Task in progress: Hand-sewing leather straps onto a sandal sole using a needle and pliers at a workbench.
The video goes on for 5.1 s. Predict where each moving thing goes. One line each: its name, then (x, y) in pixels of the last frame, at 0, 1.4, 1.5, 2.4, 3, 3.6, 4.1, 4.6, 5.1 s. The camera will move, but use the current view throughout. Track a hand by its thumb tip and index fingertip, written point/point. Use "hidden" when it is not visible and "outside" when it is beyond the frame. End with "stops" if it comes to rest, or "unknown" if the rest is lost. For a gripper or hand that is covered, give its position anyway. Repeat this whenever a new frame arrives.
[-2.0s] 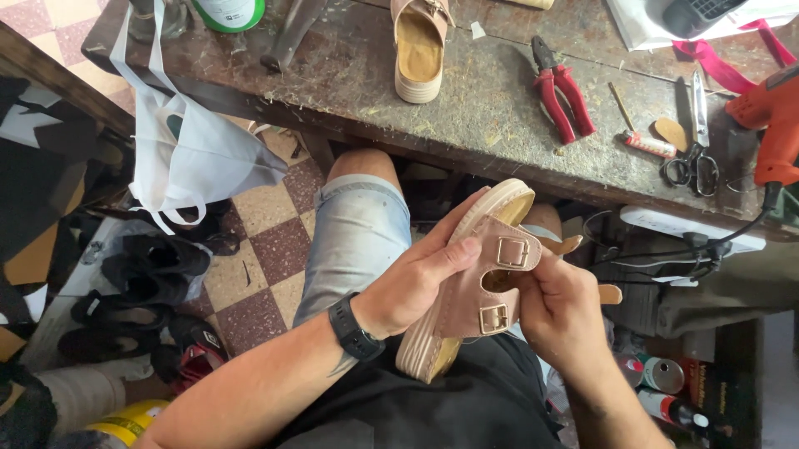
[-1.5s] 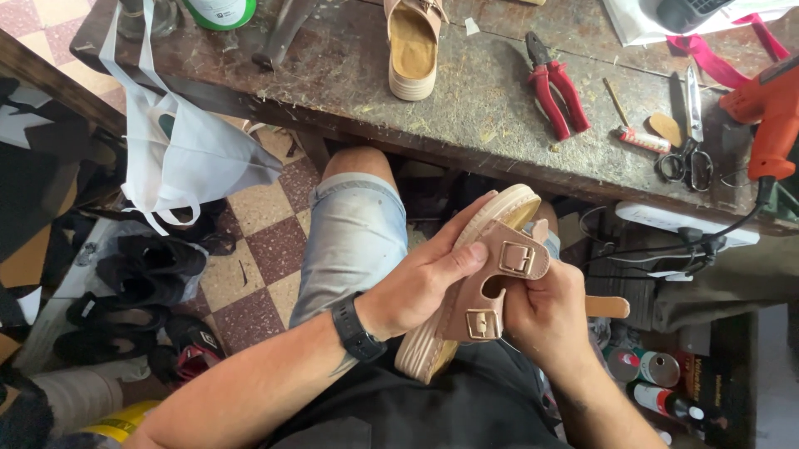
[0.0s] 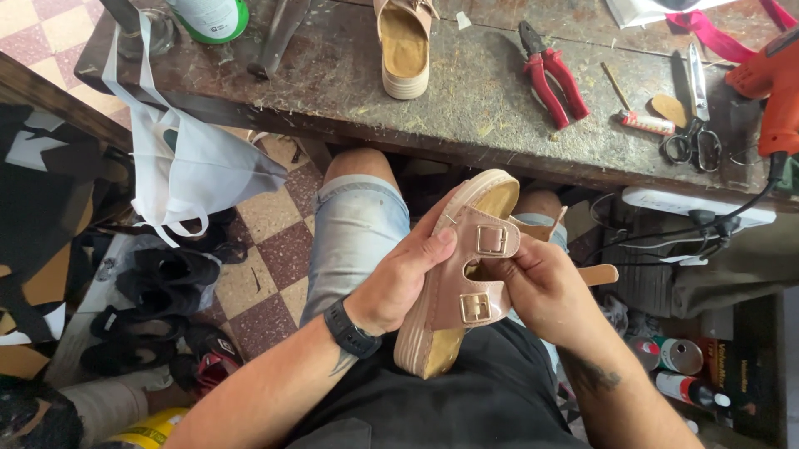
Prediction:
pink buckled platform sandal: (459, 272) (473, 279) (468, 278) (451, 282) (448, 280) (442, 267) (333, 209) (330, 147) (408, 115)
sewing needle with white thread: hidden hidden hidden hidden hidden (691, 113) (541, 155) (471, 174) (430, 185)
left hand: (465, 233)/(477, 183) (482, 242)/(491, 190) (482, 241)/(489, 188) (482, 247)/(471, 164) (479, 248)/(464, 162) (449, 225)/(432, 165) (344, 203)/(266, 114) (363, 185)/(225, 110) (425, 155)/(336, 108)
right hand: (484, 254)/(469, 268) (505, 262)/(493, 272) (505, 263)/(495, 270) (466, 201)/(468, 214) (478, 199)/(469, 216) (624, 147)/(625, 130) unknown

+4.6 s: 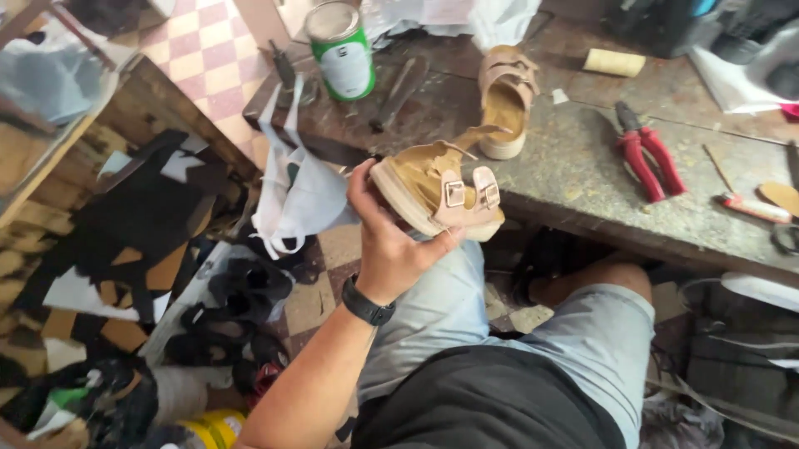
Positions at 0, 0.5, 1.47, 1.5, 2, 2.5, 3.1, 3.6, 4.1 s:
pink buckled platform sandal: (437, 193) (506, 175) (521, 192) (521, 192) (530, 181) (536, 173) (539, 170) (538, 186) (530, 180)
sewing needle with white thread: (561, 233) (515, 238) (519, 271) (519, 271) (620, 278) (530, 229) (527, 225) hidden hidden
left hand: (459, 229)/(363, 156) (516, 210)/(446, 163) (514, 241)/(496, 214) (515, 240)/(496, 214) (505, 228)/(497, 216) (512, 211)/(511, 204) (514, 208)/(512, 201) (516, 234)/(535, 236) (513, 235)/(531, 234)

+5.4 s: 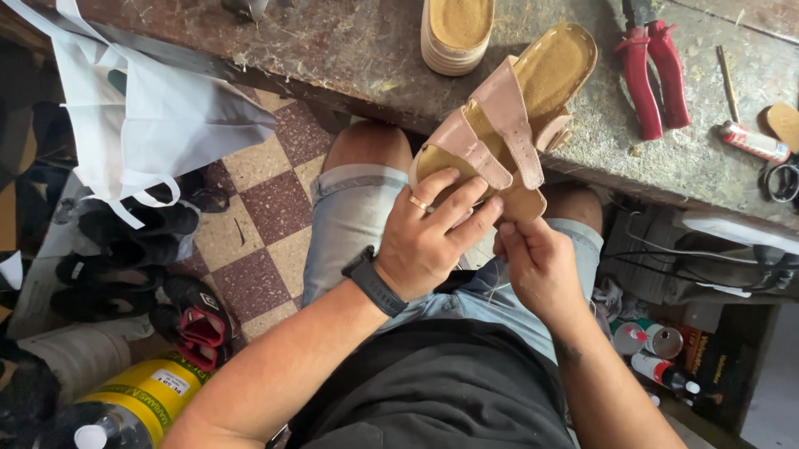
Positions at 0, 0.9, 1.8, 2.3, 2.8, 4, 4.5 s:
pink buckled platform sandal: (502, 125) (504, 124) (504, 119) (506, 111) (520, 281) (417, 363) (437, 358)
left hand: (470, 210)/(503, 199) (472, 209)/(496, 202) (470, 198)/(486, 190) (475, 186)/(480, 173) (438, 319)/(456, 328) (380, 287)/(426, 310) (401, 279)/(452, 272)
right hand: (509, 221)/(496, 241) (502, 208)/(488, 239) (506, 207)/(498, 211) (523, 201)/(531, 181) (577, 391)/(537, 291) (465, 341)/(502, 259) (448, 320)/(451, 277)

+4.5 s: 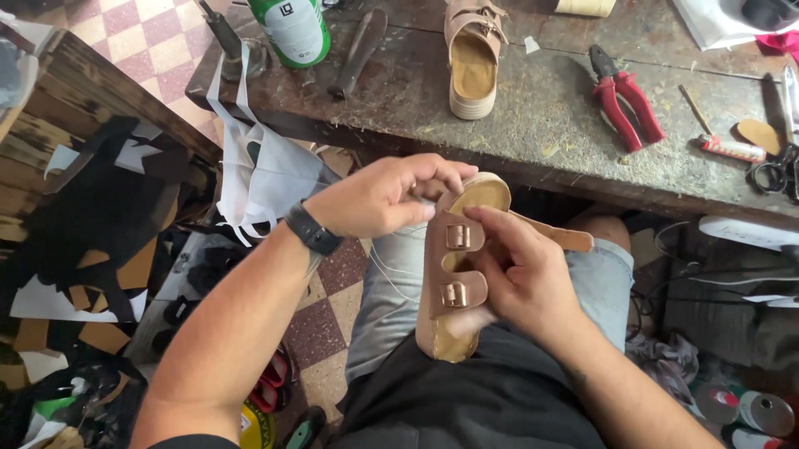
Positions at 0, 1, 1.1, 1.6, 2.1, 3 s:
pink buckled platform sandal: (458, 268) (446, 267) (447, 267) (447, 269) (455, 277) (442, 274)
left hand: (430, 206)/(461, 193) (423, 208)/(416, 226) (427, 210)/(420, 226) (457, 203)/(462, 183) (456, 208)/(458, 207) (439, 196)/(459, 174)
right hand: (468, 252)/(464, 211) (427, 251)/(462, 203) (429, 248)/(466, 203) (445, 234)/(447, 226) (494, 246)/(494, 246) (448, 231)/(447, 226)

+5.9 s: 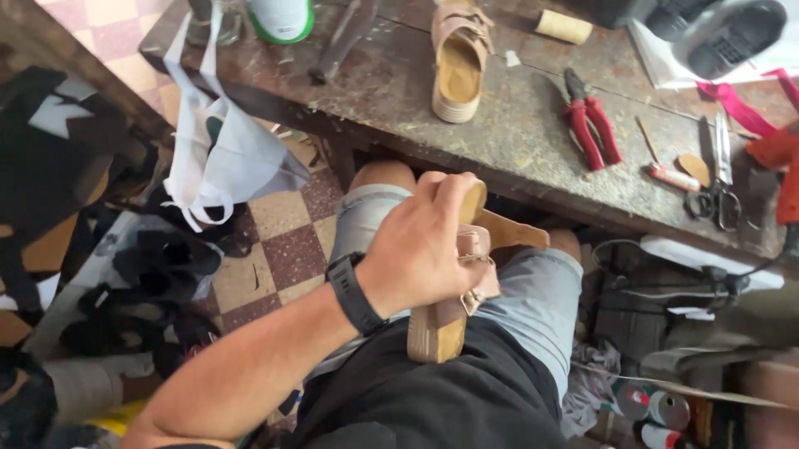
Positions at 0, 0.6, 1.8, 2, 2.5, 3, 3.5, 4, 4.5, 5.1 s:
pink buckled platform sandal: (454, 272) (457, 264) (497, 264) (501, 267) (481, 266) (492, 269) (496, 269) (495, 262) (506, 273) (511, 280)
sewing needle with white thread: hidden (478, 257) (757, 372) (747, 320) (501, 269) (488, 260) (492, 262) (501, 258) hidden hidden
left hand: (485, 272)/(471, 183) (432, 241)/(441, 197) (480, 267)/(454, 285) (478, 272)/(459, 286) (461, 259)/(457, 255) (470, 250)/(459, 241) (478, 250)/(465, 242) (475, 264)/(472, 255) (492, 275)/(485, 265) (491, 276)/(492, 266)
right hand: (670, 400)/(658, 362) (508, 278)/(503, 307) outside/(773, 326) (697, 350)/(690, 337) (521, 273)/(517, 261) (512, 279)/(506, 269) (515, 277)/(508, 267) (517, 275)/(513, 269) (526, 271)/(518, 266) (525, 272)/(517, 272)

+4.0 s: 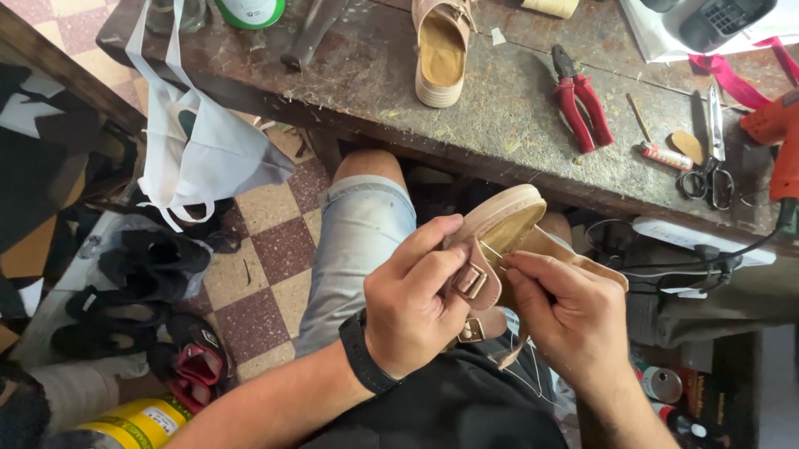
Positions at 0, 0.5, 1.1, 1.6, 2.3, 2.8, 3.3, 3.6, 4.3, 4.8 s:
pink buckled platform sandal: (487, 259) (499, 269) (504, 276) (504, 274) (529, 284) (510, 278) (513, 276) (516, 276) (510, 266) (508, 266)
sewing needle with white thread: (493, 253) hidden hidden hidden hidden (512, 278) (512, 280) (511, 278) (499, 266) (497, 263)
left hand: (466, 262)/(463, 253) (484, 272)/(477, 263) (483, 274)/(484, 264) (490, 270)/(483, 269) (509, 287)/(503, 273) (486, 271)/(484, 254) (496, 274)/(487, 254) (494, 272)/(488, 252) (486, 260)/(478, 242) (489, 261)/(478, 242)
right hand: (511, 270)/(507, 264) (520, 265)/(511, 260) (519, 266)/(511, 266) (528, 278)/(515, 262) (522, 290)/(524, 277) (532, 293)/(521, 283) (534, 293)/(524, 287) (536, 296)/(523, 288) (529, 296)/(520, 285) (527, 292)/(515, 279)

